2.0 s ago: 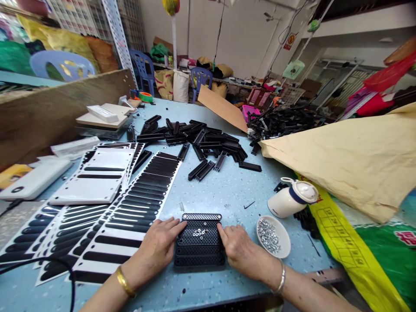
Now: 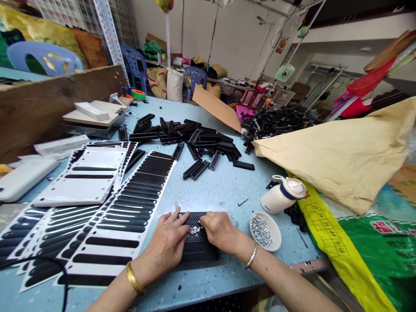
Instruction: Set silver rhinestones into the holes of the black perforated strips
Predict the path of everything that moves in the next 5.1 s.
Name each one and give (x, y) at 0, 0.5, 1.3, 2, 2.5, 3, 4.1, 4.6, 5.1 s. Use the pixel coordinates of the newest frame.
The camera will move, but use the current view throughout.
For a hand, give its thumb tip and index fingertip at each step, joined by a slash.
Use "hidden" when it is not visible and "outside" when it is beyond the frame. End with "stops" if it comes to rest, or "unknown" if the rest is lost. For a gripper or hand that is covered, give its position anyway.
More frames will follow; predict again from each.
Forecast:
left hand: (183, 232)/(191, 234) (172, 239)/(188, 231) (161, 246)/(180, 231) (154, 248)/(177, 231) (173, 242)/(190, 224) (173, 259)/(198, 240) (165, 253)/(188, 235) (159, 255)/(183, 238) (155, 258)/(179, 240)
right hand: (206, 222)/(204, 229) (206, 224)/(204, 230) (222, 238)/(211, 232) (221, 238)/(213, 238) (211, 232)/(205, 233) (218, 243)/(205, 234) (228, 251)/(209, 238) (234, 255)/(215, 238) (236, 260)/(216, 238)

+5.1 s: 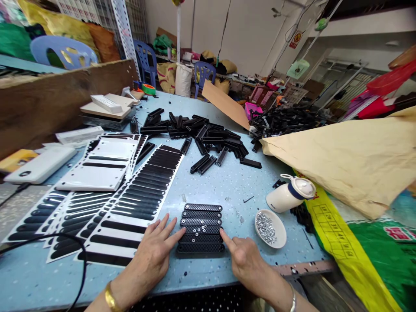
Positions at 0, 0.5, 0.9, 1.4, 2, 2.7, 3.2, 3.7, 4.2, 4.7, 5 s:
small bunch of silver rhinestones: (200, 229) (200, 229) (200, 229) (200, 229) (200, 229) (203, 229) (202, 237) stops
left hand: (163, 244)/(185, 229) (161, 247)/(185, 229) (161, 247)/(185, 229) (162, 249)/(185, 230) (164, 243)/(185, 229) (196, 241)/(205, 224) (187, 244)/(197, 228) (173, 255)/(194, 239) (174, 255)/(193, 242) (170, 255)/(188, 241) (169, 254)/(187, 241)
right hand: (240, 252)/(220, 230) (229, 252)/(220, 230) (232, 248)/(220, 230) (231, 249)/(220, 230) (230, 240)/(218, 231) (216, 236)/(203, 224) (220, 241)/(209, 232) (224, 255)/(207, 236) (235, 256)/(218, 238) (241, 269)/(221, 241) (238, 273)/(220, 240)

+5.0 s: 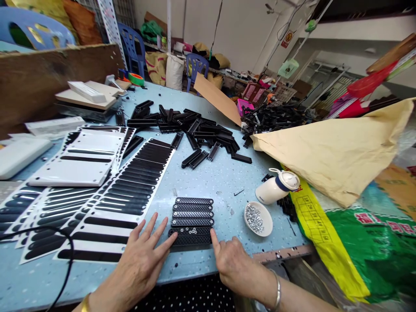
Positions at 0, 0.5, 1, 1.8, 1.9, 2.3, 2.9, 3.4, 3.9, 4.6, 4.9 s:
left hand: (159, 248)/(178, 235) (161, 250)/(178, 235) (151, 249)/(174, 233) (152, 254)/(175, 237) (152, 254)/(175, 236) (157, 250)/(172, 242) (169, 237)/(174, 238) (170, 232)/(169, 235) (171, 232)/(168, 240) (171, 233)/(177, 232) (173, 226)/(171, 235)
right hand: (228, 262)/(210, 232) (224, 261)/(209, 234) (222, 261)/(208, 234) (225, 256)/(209, 233) (224, 257)/(209, 232) (222, 253)/(209, 229) (216, 244)/(208, 229) stops

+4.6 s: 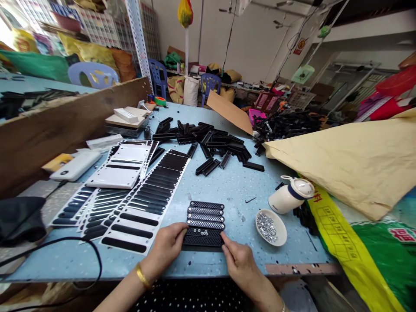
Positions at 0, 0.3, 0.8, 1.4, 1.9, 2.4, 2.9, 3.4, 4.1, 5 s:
left hand: (187, 231)/(191, 231) (188, 224)/(186, 233) (189, 228)/(185, 233) (189, 229)/(184, 233) (189, 229)/(184, 232) (188, 228)/(185, 230) (188, 228)/(186, 234) (180, 236)/(186, 232) (163, 249)/(187, 233) (167, 236)/(188, 231)

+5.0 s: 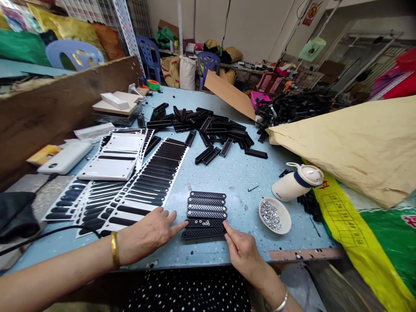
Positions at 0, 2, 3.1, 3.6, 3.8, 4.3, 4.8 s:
right hand: (230, 236)/(222, 222) (229, 234)/(222, 222) (216, 229)/(214, 239) (221, 243)/(213, 230) (226, 248)/(214, 232) (235, 245)/(222, 234) (240, 250)/(221, 235)

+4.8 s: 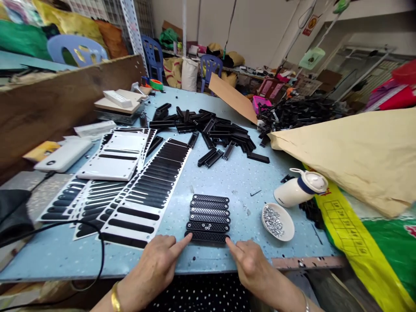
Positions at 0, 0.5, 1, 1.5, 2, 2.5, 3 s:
small bunch of silver rhinestones: (207, 226) (207, 226) (207, 226) (207, 226) (204, 225) (204, 221) (280, 211)
left hand: (173, 249)/(193, 235) (168, 249)/(190, 235) (160, 255)/(190, 235) (176, 246)/(191, 238) (189, 235)/(191, 221) (189, 235)/(190, 221) (194, 239)/(192, 212)
right hand: (244, 257)/(224, 240) (244, 258)/(224, 241) (244, 261)/(225, 241) (230, 240)/(224, 246) (204, 228)/(207, 234) (209, 230)/(205, 236) (290, 216)/(279, 216)

